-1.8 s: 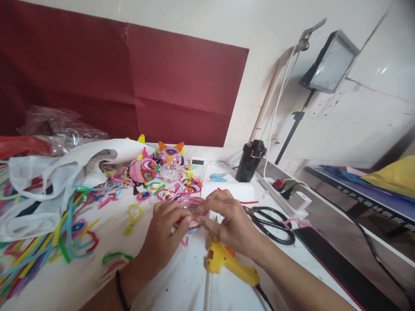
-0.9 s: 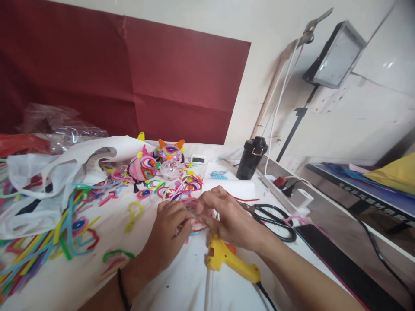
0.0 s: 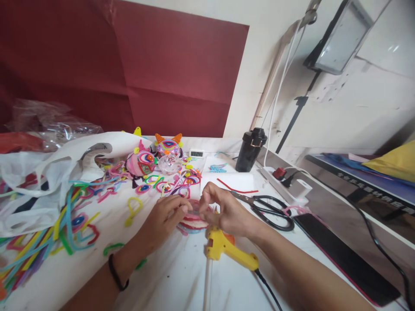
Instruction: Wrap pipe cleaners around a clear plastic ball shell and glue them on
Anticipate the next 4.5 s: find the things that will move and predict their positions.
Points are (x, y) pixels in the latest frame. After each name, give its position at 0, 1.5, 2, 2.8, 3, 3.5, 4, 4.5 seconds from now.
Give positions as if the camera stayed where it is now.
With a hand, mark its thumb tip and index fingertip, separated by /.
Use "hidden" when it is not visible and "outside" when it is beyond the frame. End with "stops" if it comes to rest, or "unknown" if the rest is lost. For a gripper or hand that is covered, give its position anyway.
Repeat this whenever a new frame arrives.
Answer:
left hand: (187, 206)/(190, 216) (184, 206)/(185, 216) (186, 207)/(183, 219) (184, 207)/(181, 219) (184, 207)/(181, 219) (184, 207)/(181, 219) (185, 208)/(182, 219) (193, 218)/(196, 216)

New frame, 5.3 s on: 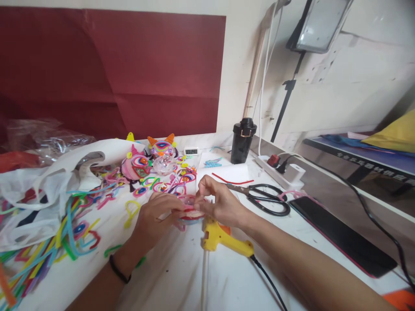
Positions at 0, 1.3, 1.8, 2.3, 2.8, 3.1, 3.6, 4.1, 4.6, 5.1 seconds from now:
clear plastic ball shell wrapped in pipe cleaners: (189, 210) (188, 183) (189, 180) (188, 186) (183, 192) (183, 195) (184, 194) (181, 196) (181, 189) (176, 186)
left hand: (184, 210)/(184, 212) (186, 200)/(191, 206) (185, 196)/(190, 201) (186, 199)/(192, 201) (186, 204)/(189, 210) (185, 207)/(189, 211) (186, 207)/(189, 213) (185, 205)/(187, 211) (178, 198)/(178, 201) (174, 191)/(173, 196)
right hand: (196, 207)/(203, 197) (205, 196)/(205, 209) (204, 193)/(205, 199) (202, 195)/(207, 200) (195, 200)/(199, 202) (193, 204)/(196, 198) (195, 204)/(195, 196) (194, 203)/(191, 201) (211, 227)/(208, 226) (220, 235)/(206, 225)

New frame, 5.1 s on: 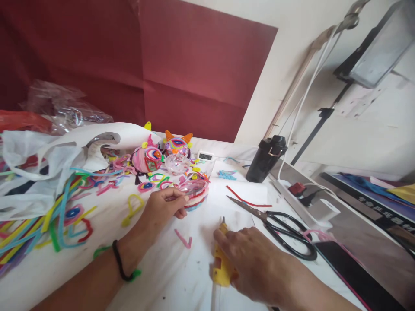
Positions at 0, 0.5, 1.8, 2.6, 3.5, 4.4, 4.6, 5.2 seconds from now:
clear plastic ball shell wrapped in pipe cleaners: (193, 191) (189, 188) (191, 183) (187, 178) stops
yellow hot glue gun: (225, 257) (242, 232) (234, 200) (232, 206) (233, 212) (234, 218) stops
right hand: (233, 264)/(215, 246) (257, 248)/(239, 223) (241, 209)/(239, 194) (237, 214)/(246, 202) (238, 222)/(247, 203) (237, 227)/(251, 207) stops

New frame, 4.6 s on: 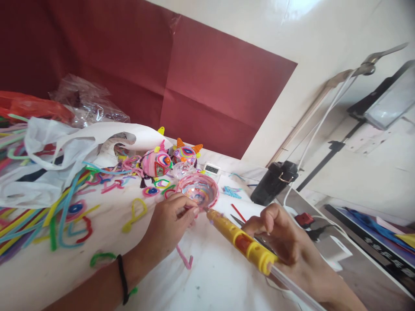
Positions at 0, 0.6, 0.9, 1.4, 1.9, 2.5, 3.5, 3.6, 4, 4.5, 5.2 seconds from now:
yellow hot glue gun: (246, 244) (245, 246) (245, 247) (244, 245) (245, 248) (245, 247) (246, 249) (247, 249) (248, 245) (256, 248) (213, 285)
left hand: (195, 207)/(198, 215) (196, 208)/(199, 217) (196, 209)/(198, 217) (195, 208)/(197, 216) (195, 209)/(198, 218) (194, 207)/(196, 216) (194, 209)/(197, 218) (195, 210)/(198, 217) (194, 209)/(197, 217) (194, 208)/(195, 219) (190, 205)/(189, 211)
right hand: (251, 255)/(269, 235) (249, 258)/(268, 237) (249, 261)/(267, 237) (248, 258)/(269, 236) (247, 262)/(269, 239) (248, 261)/(271, 238) (252, 265)/(273, 238) (254, 264)/(274, 238) (256, 260)/(274, 235) (259, 253)/(279, 234) (236, 306)/(221, 281)

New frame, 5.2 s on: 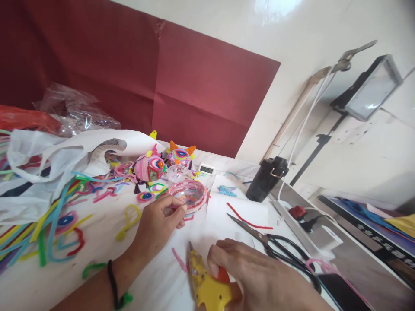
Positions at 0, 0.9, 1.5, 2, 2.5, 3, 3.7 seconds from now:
clear plastic ball shell wrapped in pipe cleaners: (189, 196) (199, 202) (201, 206) (200, 208) (199, 208) (204, 213) (203, 212)
yellow hot glue gun: (210, 287) (218, 302) stops
left hand: (184, 208)/(183, 214) (195, 223)/(197, 231) (197, 227)/(198, 235) (196, 231)/(201, 237) (195, 232)/(199, 240) (199, 226)/(197, 232) (197, 228)/(195, 235)
right hand: (234, 305)/(218, 282) (208, 225)/(206, 224) (210, 228)/(210, 234) (214, 233)/(212, 239) (212, 233)/(209, 239) (216, 227)/(211, 225) (214, 230)/(215, 234)

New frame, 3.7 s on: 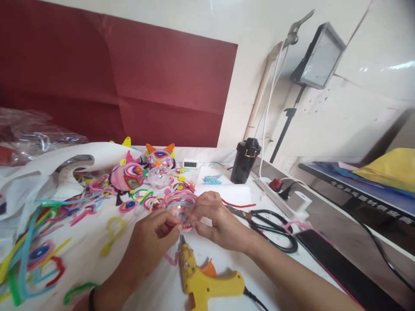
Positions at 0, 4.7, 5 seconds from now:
left hand: (177, 226)/(177, 233) (176, 221)/(174, 223) (178, 221)/(175, 226)
right hand: (193, 223)/(194, 227) (250, 219)/(257, 224) (223, 224)/(225, 221)

